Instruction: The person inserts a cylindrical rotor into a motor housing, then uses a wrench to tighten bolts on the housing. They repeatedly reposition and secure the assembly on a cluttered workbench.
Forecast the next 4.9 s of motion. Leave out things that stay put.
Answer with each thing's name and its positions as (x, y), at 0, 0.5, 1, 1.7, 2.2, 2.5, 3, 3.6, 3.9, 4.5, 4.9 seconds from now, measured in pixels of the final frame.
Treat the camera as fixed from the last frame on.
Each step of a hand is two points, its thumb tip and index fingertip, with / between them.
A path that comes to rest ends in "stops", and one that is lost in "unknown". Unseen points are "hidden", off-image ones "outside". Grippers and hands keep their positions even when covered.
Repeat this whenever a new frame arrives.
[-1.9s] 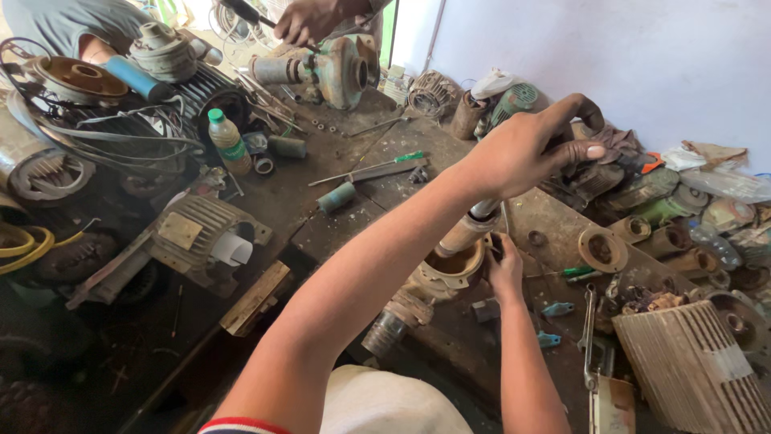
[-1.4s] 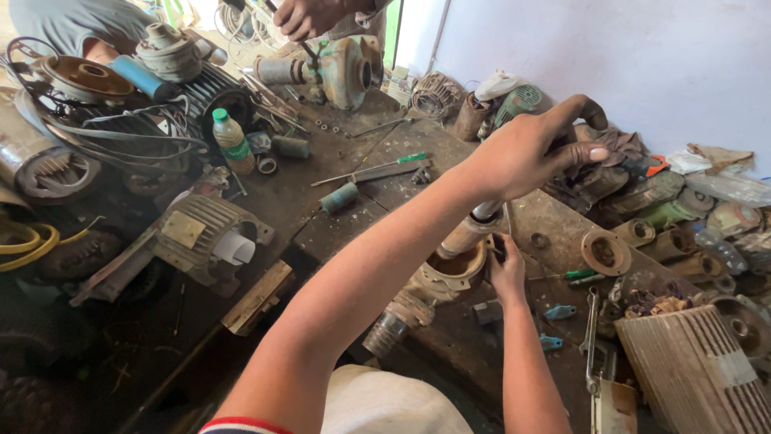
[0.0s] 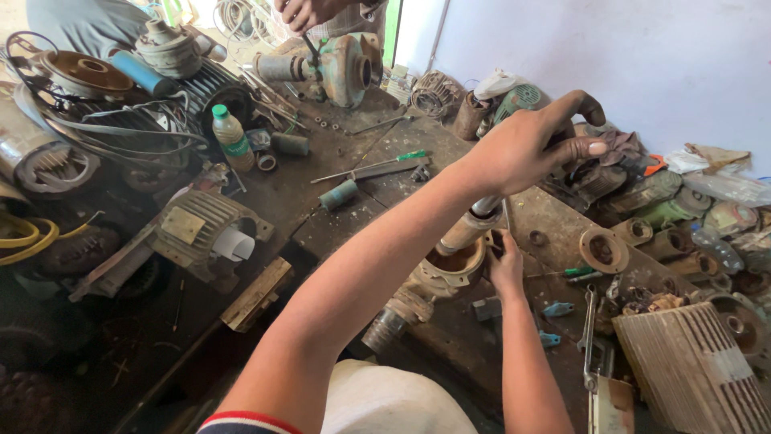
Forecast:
pump housing with rotor shaft: (453, 254) (453, 254) (453, 254) (451, 254) (444, 257) (433, 259) (407, 206) (431, 223) (437, 223) (439, 231) (436, 233)
left hand: (600, 147)/(595, 107) (601, 149)/(593, 108) (596, 146)/(587, 98) (595, 148)/(585, 110) (591, 137)/(586, 108) (532, 71)/(548, 73) (347, 262)/(357, 250) (429, 216)/(427, 210) (433, 224)/(434, 211) (433, 226)/(435, 209) (437, 226)/(445, 216)
right hand: (487, 248)/(490, 232) (489, 247)/(489, 230) (489, 245)/(489, 230) (487, 247)/(491, 232) (529, 230)/(541, 215) (502, 195)/(535, 168) (490, 181)/(521, 157) (494, 183)/(534, 165) (496, 179)/(534, 167) (500, 187)/(538, 176) (501, 185)/(540, 174)

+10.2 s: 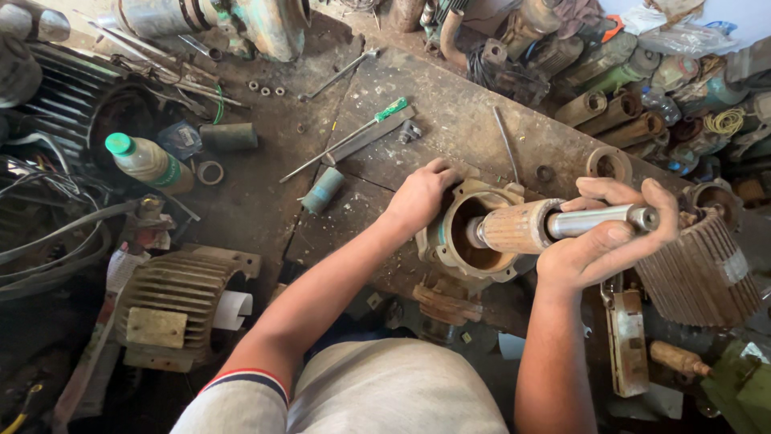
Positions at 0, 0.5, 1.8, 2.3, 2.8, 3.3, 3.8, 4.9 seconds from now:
pump housing with rotor shaft: (479, 231) (480, 233) (480, 234) (483, 232) (478, 237) (487, 242) (473, 244) (504, 248)
left hand: (443, 191)/(460, 178) (445, 194)/(462, 180) (443, 194)/(463, 179) (426, 249)/(405, 229) (432, 318)/(427, 298) (421, 304)/(400, 291) (351, 268)/(329, 266) (669, 183)/(654, 149)
right hand: (627, 229)/(646, 187) (625, 227)/(645, 185) (623, 231)/(646, 188) (629, 226)/(651, 183) (615, 229)/(628, 182) (592, 230)/(606, 191) (535, 209)/(570, 179) (502, 239)/(508, 218)

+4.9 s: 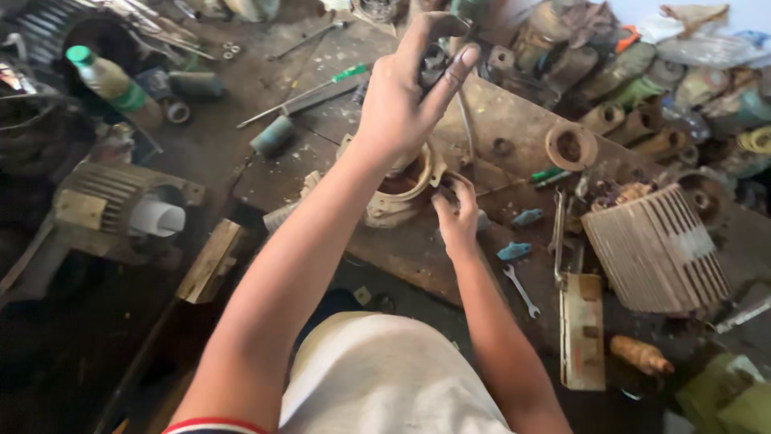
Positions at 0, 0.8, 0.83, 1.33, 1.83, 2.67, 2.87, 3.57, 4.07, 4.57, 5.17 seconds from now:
pump housing with rotor shaft: (400, 178) (401, 181) (402, 182) (406, 181) (410, 169) (412, 149) (408, 149) (409, 118) (433, 142) (389, 125) (355, 102)
thin bent metal rod: (465, 123) (465, 123) (465, 123) (465, 123) (465, 123) (486, 123) (473, 113) stops
left hand: (471, 58)/(452, 25) (468, 58)/(449, 38) (468, 58)/(449, 39) (466, 59)/(448, 43) (466, 37)/(446, 25) (460, 25)/outside (432, 15)/outside (261, 108)/(273, 99) (329, 56)/(353, 68) (255, 79)/(283, 84) (300, 92)/(289, 84)
right hand: (437, 199)/(445, 179) (434, 189)/(445, 177) (434, 189)/(444, 178) (451, 208)/(466, 195) (463, 246)/(470, 217) (486, 157)/(496, 136) (512, 72)/(526, 37) outside (651, 151)/(611, 164) (591, 128)/(558, 141) (488, 42)/(495, 46)

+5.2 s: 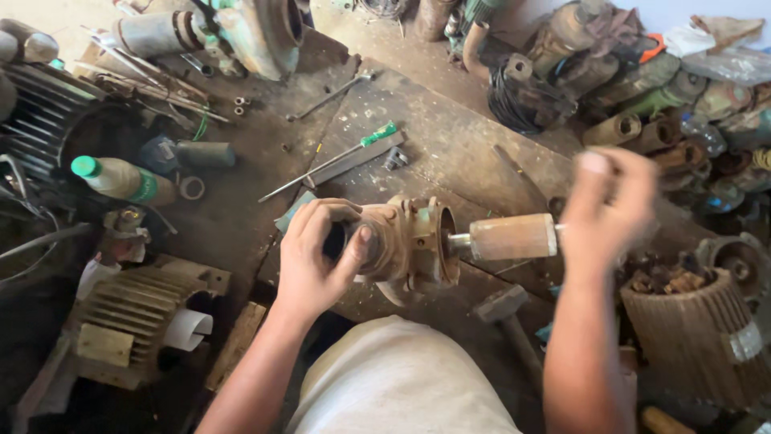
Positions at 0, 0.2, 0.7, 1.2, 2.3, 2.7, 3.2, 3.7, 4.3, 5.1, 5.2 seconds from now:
pump housing with rotor shaft: (434, 244) (428, 237) (384, 225) (415, 251) (435, 269) (441, 270) (440, 274) (441, 282) stops
long steel ring wrench: (330, 96) (330, 96) (325, 109) (424, 156) (438, 292) (386, 349) (455, 303) (439, 306) (424, 351) (443, 312) (443, 311)
left hand: (367, 231)/(351, 217) (363, 220)/(350, 211) (359, 222)/(348, 215) (367, 226)/(352, 217) (372, 204)/(344, 210) (373, 203)/(344, 205) (370, 204)/(343, 209) (372, 212)/(347, 219) (369, 219)/(350, 221) stops
right hand: (584, 159)/(587, 158) (392, 108)/(395, 105) (342, 103)/(341, 97) (428, 188)/(426, 177) (440, 284)/(435, 296) (410, 307)/(396, 315) (457, 296)/(447, 304) (440, 285)/(430, 294) (439, 308)/(426, 320) (441, 285)/(434, 296) (441, 286)/(434, 298)

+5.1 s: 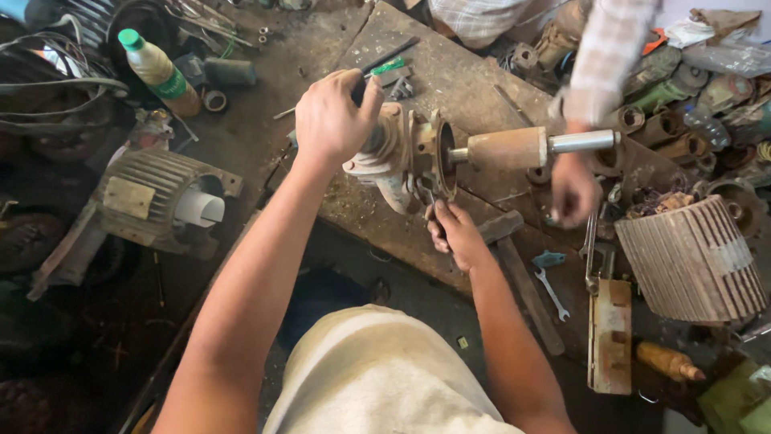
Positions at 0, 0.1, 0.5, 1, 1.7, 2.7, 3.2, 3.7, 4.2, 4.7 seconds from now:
long steel ring wrench: (438, 224) (438, 223) (396, 217) (433, 221) (432, 223) (422, 233) (431, 235) (441, 235) (439, 220) (444, 224)
right hand: (438, 204)/(431, 217) (438, 205)/(430, 218) (424, 188)/(412, 195) (437, 205)/(428, 221) (437, 214)/(426, 228) (429, 214)/(411, 229) (435, 204)/(425, 221) (446, 210)/(431, 223) (440, 200)/(427, 218) (440, 199)/(428, 221)

